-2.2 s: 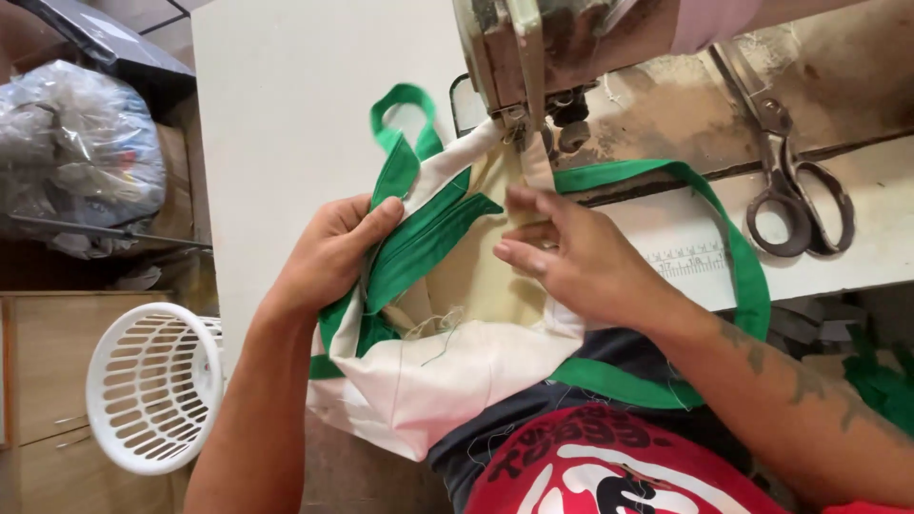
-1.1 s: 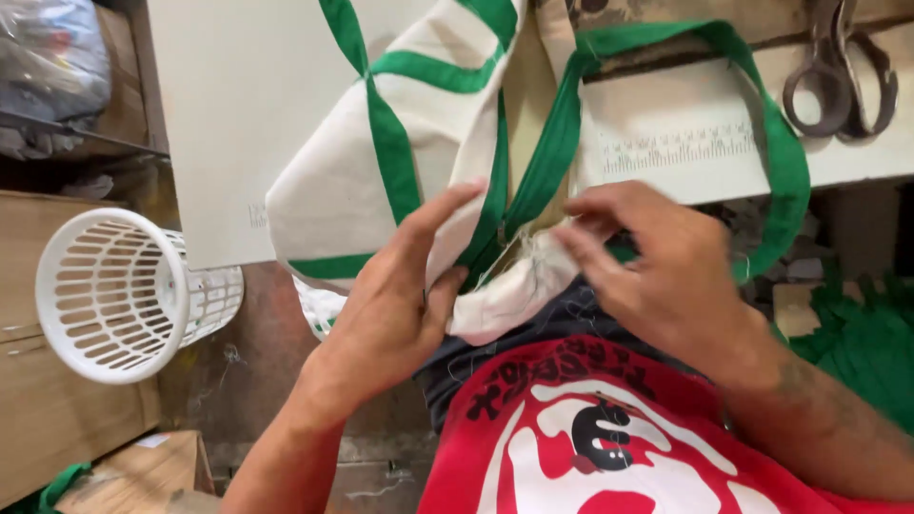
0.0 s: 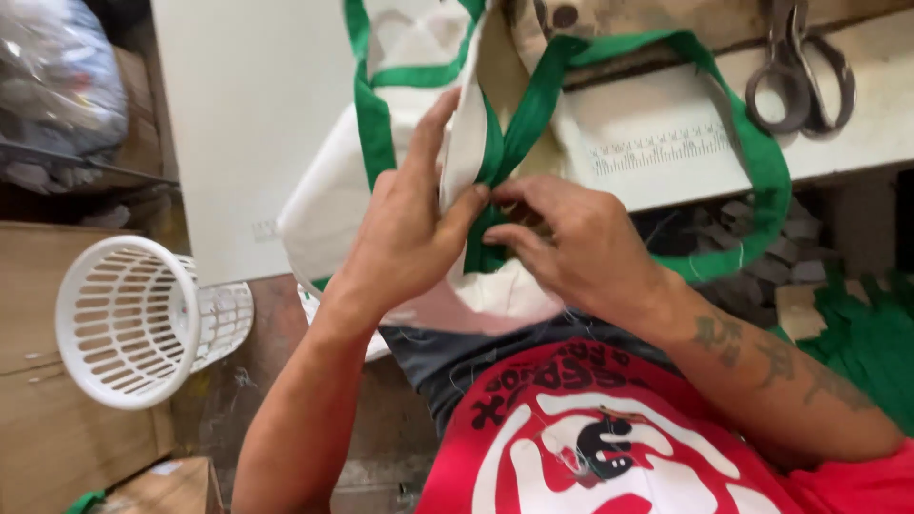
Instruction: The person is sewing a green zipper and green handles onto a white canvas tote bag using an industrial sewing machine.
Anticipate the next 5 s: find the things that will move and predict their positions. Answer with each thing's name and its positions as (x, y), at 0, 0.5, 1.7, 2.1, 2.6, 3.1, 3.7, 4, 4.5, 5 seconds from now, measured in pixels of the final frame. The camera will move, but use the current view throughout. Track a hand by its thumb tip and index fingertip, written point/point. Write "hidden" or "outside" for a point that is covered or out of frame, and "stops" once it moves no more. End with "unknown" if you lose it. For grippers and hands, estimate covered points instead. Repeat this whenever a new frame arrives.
white canvas tote bag with green handles and zipper: (414, 171) (408, 190) (438, 189) (448, 187) (408, 171) (395, 170) (393, 173) (389, 162) (406, 151) (399, 158)
left hand: (473, 189)/(452, 81) (490, 189)/(497, 165) (543, 280)/(509, 262) (390, 188)/(320, 140) (311, 209)/(225, 140) (534, 231)/(500, 186) (525, 236)/(509, 212) (540, 138)/(518, 104) (527, 104)/(514, 50) (530, 125)/(520, 51)
right hand: (488, 233)/(499, 195) (494, 303)/(521, 319) (592, 291)/(623, 331) (582, 275)/(595, 293) (549, 288)/(545, 261) (564, 286)/(555, 299) (550, 269)/(544, 282) (547, 265)/(547, 280) (544, 266)/(561, 293) (550, 281)/(560, 288)

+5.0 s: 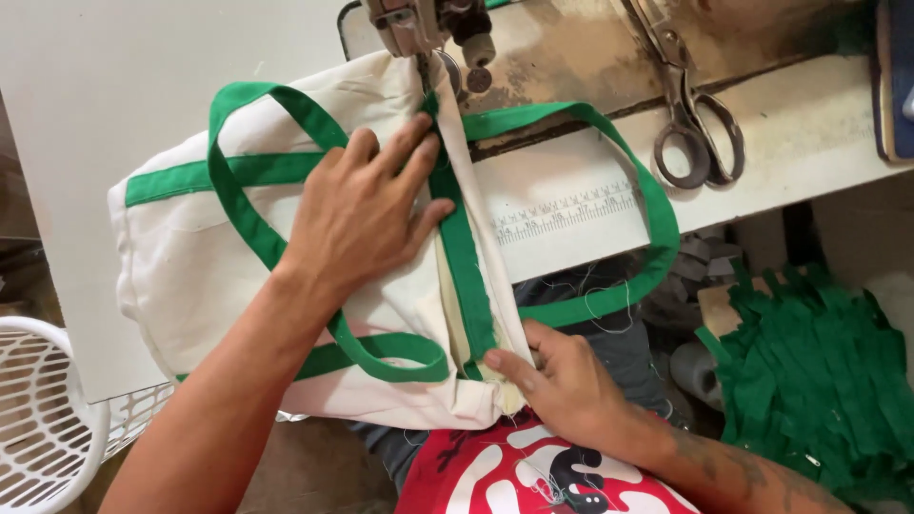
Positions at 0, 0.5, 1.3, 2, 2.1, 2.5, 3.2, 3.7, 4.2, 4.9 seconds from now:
white canvas tote bag with green handles and zipper: (314, 250) (302, 241) (306, 227) (292, 228) (297, 227) (291, 224) stops
left hand: (450, 204)/(431, 134) (454, 205)/(425, 119) (444, 189)/(421, 119) (441, 168)/(422, 103) (443, 173)/(421, 98) (446, 191)/(416, 110) (408, 153)/(420, 118) (418, 151)/(414, 104) (441, 183)/(419, 107) (439, 178)/(418, 110)
right hand: (491, 354)/(502, 357) (465, 166)/(480, 145) (456, 135)/(478, 145) (448, 161)/(461, 144) (458, 182)/(467, 147) (461, 176)/(459, 148) (460, 169)/(443, 117) (449, 165)/(434, 103) (440, 177)/(430, 105) (445, 172)/(425, 110)

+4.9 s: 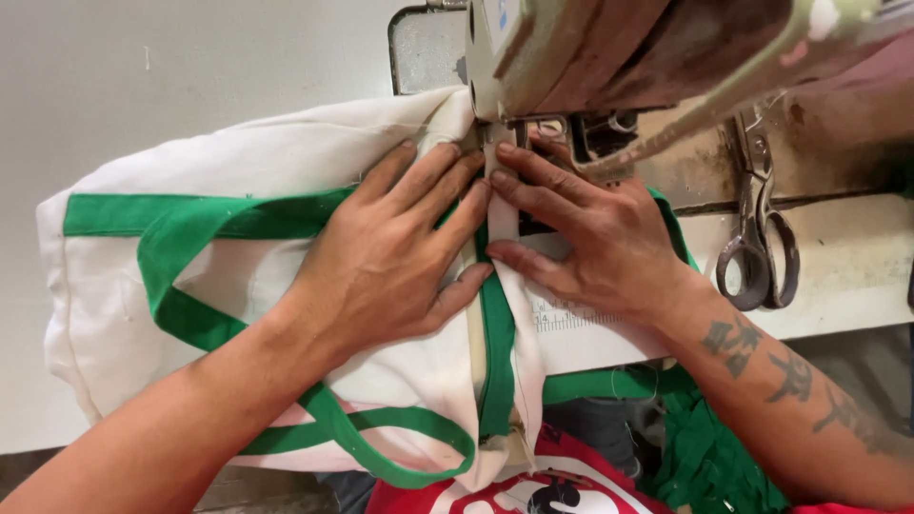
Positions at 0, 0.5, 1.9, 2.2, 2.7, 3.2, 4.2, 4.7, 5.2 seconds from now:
white canvas tote bag with green handles and zipper: (300, 286) (301, 298) (300, 297) (302, 302) (305, 303) (305, 324) (305, 322) (302, 303) (312, 314)
left hand: (495, 264)/(486, 180) (498, 263)/(481, 181) (490, 266)/(490, 190) (490, 264)/(494, 189) (506, 335)/(486, 291) (506, 347)/(497, 298) (499, 345)/(507, 288) (499, 348)/(504, 292) (498, 286)/(464, 209)
right hand: (493, 245)/(489, 175) (495, 243)/(492, 170) (500, 240)/(494, 170) (520, 247)/(520, 174) (536, 386)/(559, 387) (535, 424)/(566, 446) (524, 459)/(515, 451) (580, 161)/(572, 154) (509, 300)/(501, 212)

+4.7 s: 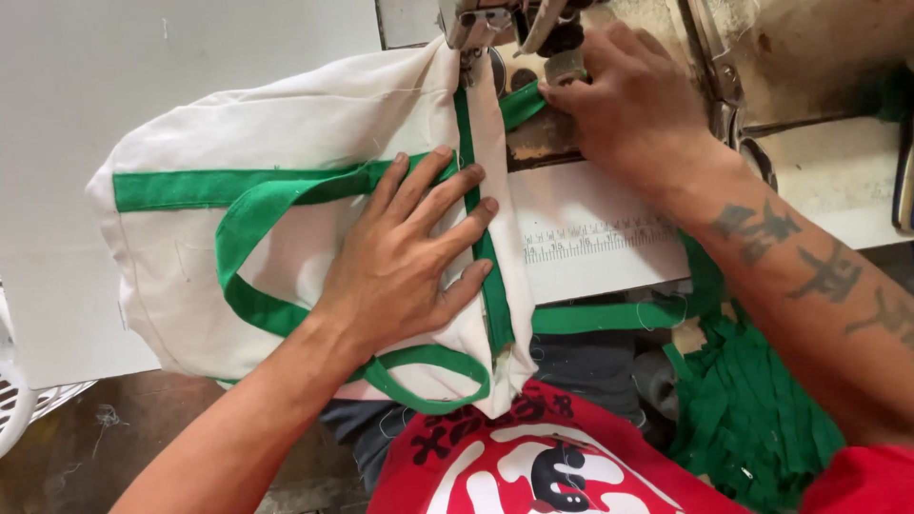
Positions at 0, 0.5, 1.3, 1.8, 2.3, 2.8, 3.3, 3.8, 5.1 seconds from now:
white canvas tote bag with green handles and zipper: (314, 236) (322, 241) (319, 232) (307, 231) (308, 222) (326, 242) (323, 258) (310, 245) (432, 172)
left hand: (491, 264)/(493, 214) (489, 213)/(455, 140) (487, 217)/(475, 135) (474, 214)/(474, 138) (466, 209)/(477, 132) (503, 395)/(511, 332) (485, 408)/(512, 337) (505, 249)/(499, 209) (443, 227)/(449, 179)
right hand: (564, 101)/(556, 95) (502, 230)/(489, 145) (500, 229)/(488, 137) (498, 224)/(480, 135) (509, 215)/(507, 132) (550, 367)/(573, 406) (551, 362)/(581, 404) (517, 368)/(540, 389) (488, 253)/(492, 151)

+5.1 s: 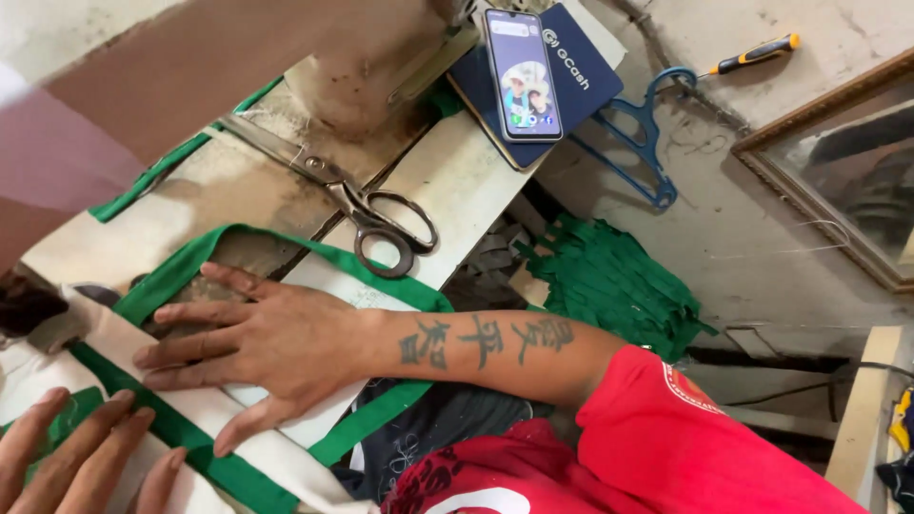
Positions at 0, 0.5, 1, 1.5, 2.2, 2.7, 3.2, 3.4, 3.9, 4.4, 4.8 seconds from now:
white canvas tote bag with green handles and zipper: (100, 435) outside outside outside outside outside outside outside outside outside outside
left hand: (182, 449)/(147, 409) (195, 447)/(143, 397) (177, 451)/(136, 410) (136, 423)/(89, 383) outside outside/(237, 470) outside/(246, 472) outside/(253, 467) outside/(216, 482) outside/(221, 479) (221, 511)/(200, 427)
right hand: (222, 451)/(141, 376) (226, 448)/(155, 367) (215, 446)/(131, 390) (195, 405)/(103, 361) (344, 436)/(359, 443) (303, 480)/(348, 480) (325, 437)/(371, 452) (320, 454)/(366, 457) (317, 474)/(348, 460) (319, 476)/(348, 453) (305, 462)/(332, 413)

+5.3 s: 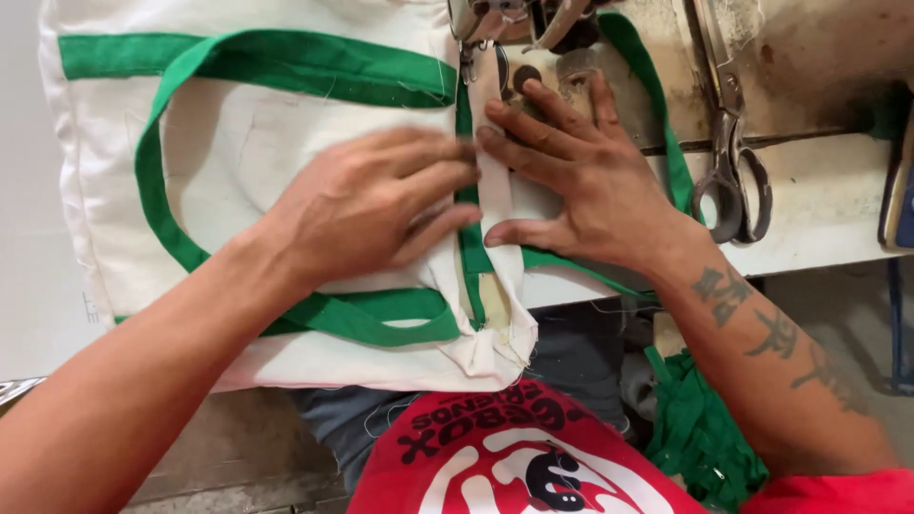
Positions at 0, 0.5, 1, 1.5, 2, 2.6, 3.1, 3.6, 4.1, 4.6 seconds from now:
white canvas tote bag with green handles and zipper: (278, 186) (277, 182) (274, 163) (265, 124) (308, 154) (306, 154) (297, 150) (291, 143) (291, 150) (277, 137)
left hand: (475, 230)/(483, 178) (469, 234)/(482, 165) (461, 192)/(475, 125) (443, 295)/(473, 233) (502, 389)/(499, 350) (467, 248)/(488, 181) (468, 238)/(475, 199) (461, 238)/(481, 191) (460, 233)/(477, 189) (439, 211)/(476, 166)
right hand: (493, 241)/(480, 132) (487, 240)/(473, 143) (481, 199)/(471, 103) (484, 170)/(499, 51) (476, 266)/(535, 215) (523, 244)/(540, 247) (489, 278)/(503, 274) (484, 225)/(478, 165) (490, 235)/(482, 170) (484, 218)/(474, 144)

